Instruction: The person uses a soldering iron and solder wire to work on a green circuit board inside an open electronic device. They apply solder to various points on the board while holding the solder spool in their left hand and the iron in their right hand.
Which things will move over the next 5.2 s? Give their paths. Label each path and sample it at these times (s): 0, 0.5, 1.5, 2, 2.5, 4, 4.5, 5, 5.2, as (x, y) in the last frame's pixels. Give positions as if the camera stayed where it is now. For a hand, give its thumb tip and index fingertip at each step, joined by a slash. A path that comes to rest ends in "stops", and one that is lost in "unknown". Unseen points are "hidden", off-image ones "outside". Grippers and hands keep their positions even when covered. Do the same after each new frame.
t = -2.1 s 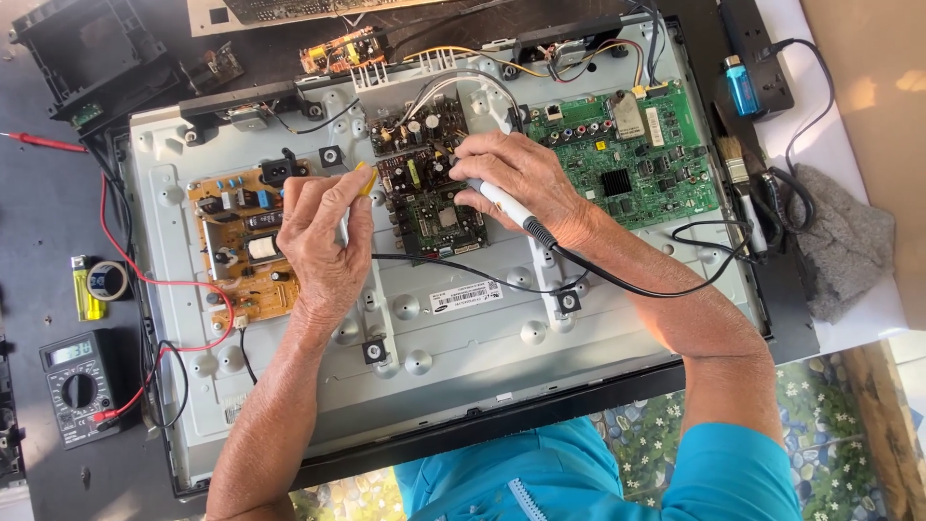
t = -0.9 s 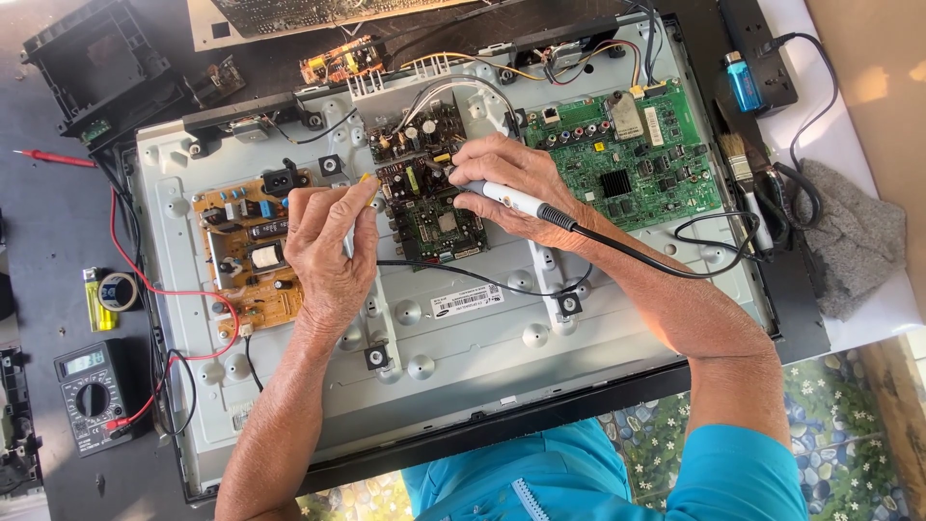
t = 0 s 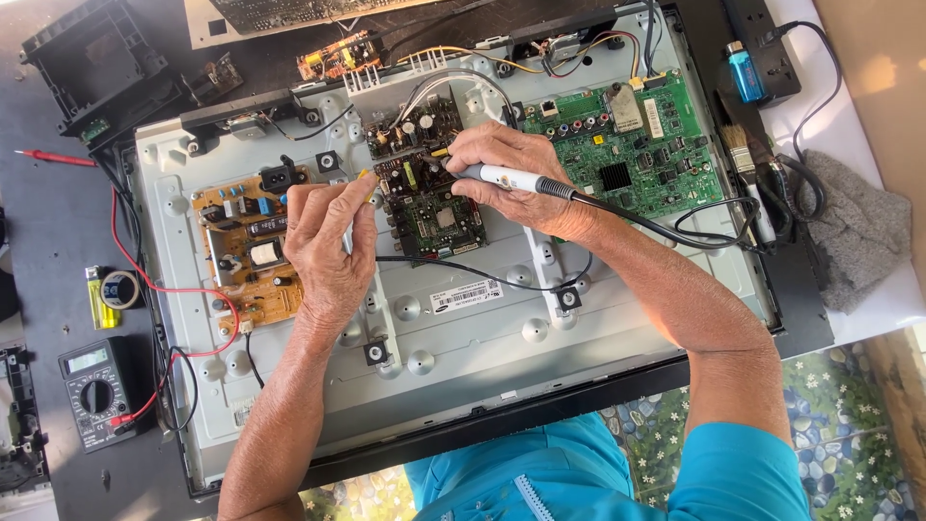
white and gray soldering iron: (508, 178) (501, 178) (502, 184) (506, 180) (510, 166) (534, 160) (515, 179) (509, 187) (506, 185)
yellow solder wire spool: (365, 178) (360, 182) (324, 176) (328, 175) (332, 179) (362, 209) (361, 207) (356, 205) (352, 208)
left hand: (363, 199)/(375, 175) (357, 198)/(366, 174) (314, 191)/(328, 166) (320, 187)/(328, 163) (326, 184)/(332, 165) (345, 206)/(368, 189) (351, 213)/(377, 199) stops
right hand: (450, 180)/(452, 168) (446, 177)/(447, 167) (442, 189)/(440, 170) (443, 185)/(442, 166) (448, 169)/(453, 151) (466, 175)/(472, 175) (451, 191)/(456, 186) (447, 202)/(451, 195) (445, 203)/(449, 196)

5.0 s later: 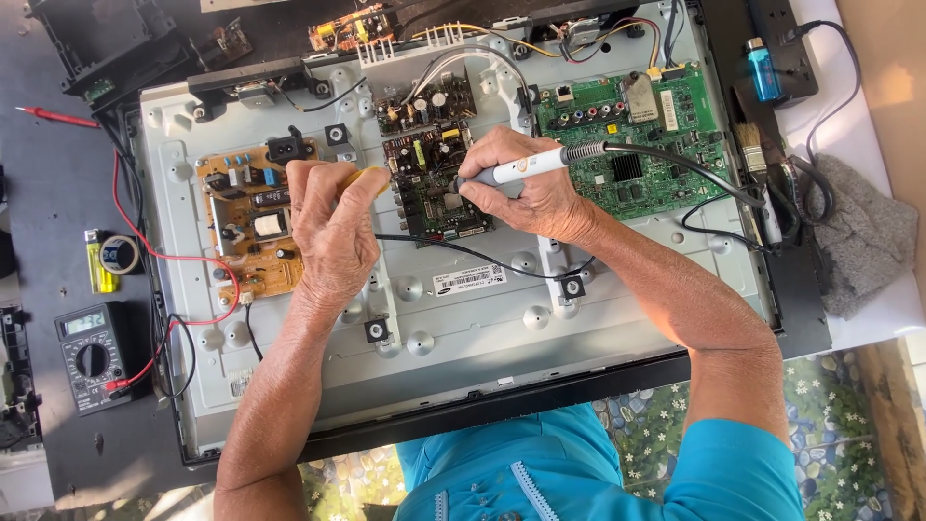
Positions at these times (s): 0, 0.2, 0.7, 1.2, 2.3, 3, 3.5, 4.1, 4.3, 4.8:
white and gray soldering iron: (521, 169) (518, 167) (515, 175) (519, 177) (524, 175) (560, 131) (527, 157) (521, 175) (514, 185) (525, 183)
yellow solder wire spool: (366, 178) (361, 180) (354, 181) (348, 182) (356, 184) (369, 191) (410, 211) (409, 219) (411, 222) (426, 229)
left hand: (362, 190)/(391, 175) (359, 193)/(390, 177) (362, 189)/(384, 171) (349, 186)/(368, 176) (363, 189)/(390, 178) (354, 182)/(366, 164) (381, 213)/(403, 185) (412, 243)/(399, 173) (425, 245)/(389, 162) (465, 248)/(420, 192)
right hand: (457, 181)/(462, 174) (455, 182)/(460, 175) (452, 186)/(455, 176) (458, 185)/(463, 183) (460, 186)/(462, 178) (515, 138)/(512, 171) (460, 200)/(460, 186) (454, 215)/(458, 204) (450, 226)/(455, 217) (462, 217)/(466, 215)

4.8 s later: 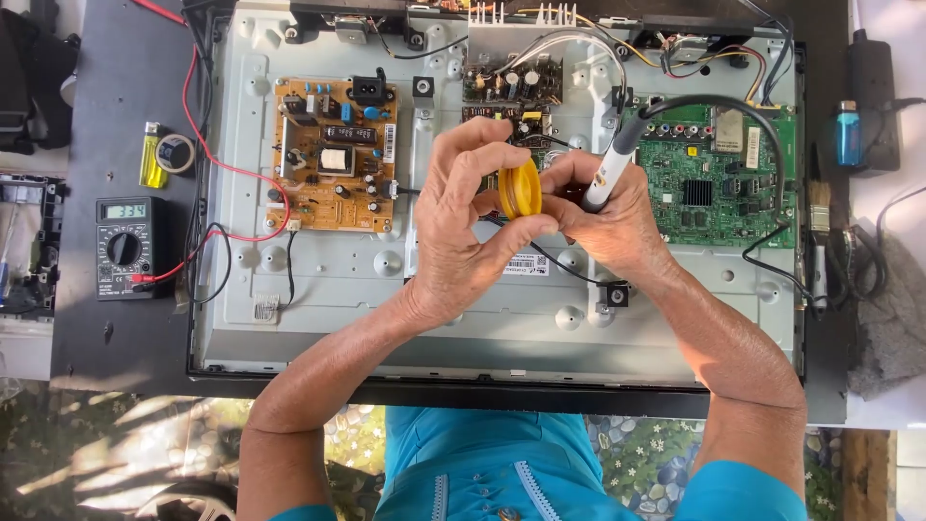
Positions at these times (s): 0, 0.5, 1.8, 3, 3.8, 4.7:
white and gray soldering iron: (608, 175) (608, 171) (603, 168) (624, 198) (640, 193) (604, 183)
yellow solder wire spool: (519, 188) (523, 185) (514, 203) (518, 190) (538, 182) (510, 185)
left hand: (552, 217)/(525, 149) (569, 199)/(550, 143) (491, 189)/(539, 167) (502, 173)/(528, 146) (538, 185)/(549, 135) (503, 203)/(499, 171)
right hand: (533, 194)/(539, 192) (538, 217)/(538, 214) (531, 209)/(543, 219) (543, 192)/(564, 205) (531, 214)/(550, 184) (521, 205)/(524, 186)

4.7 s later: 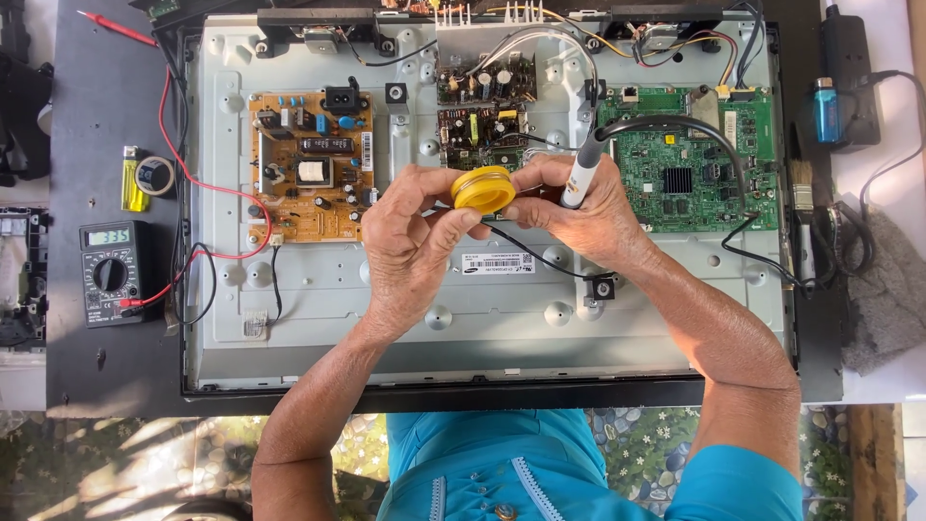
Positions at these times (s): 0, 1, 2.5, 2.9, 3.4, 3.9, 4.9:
white and gray soldering iron: (579, 181) (607, 200) (689, 186) (681, 137) (673, 103) (626, 115) (628, 122)
yellow solder wire spool: (482, 190) (483, 225) (444, 179) (476, 144) (500, 140) (497, 149) (498, 151)
left hand: (476, 208)/(471, 177) (481, 253)/(478, 229) (442, 190)/(438, 161) (465, 145)/(477, 118) (488, 133)/(499, 116) (489, 147)/(495, 128) (488, 152)/(495, 126)
right hand: (498, 207)/(500, 189) (512, 199)/(518, 202) (630, 148)/(591, 156) (636, 117)/(585, 114) (585, 123)/(594, 103) (558, 134)/(569, 126) (558, 136)/(569, 129)

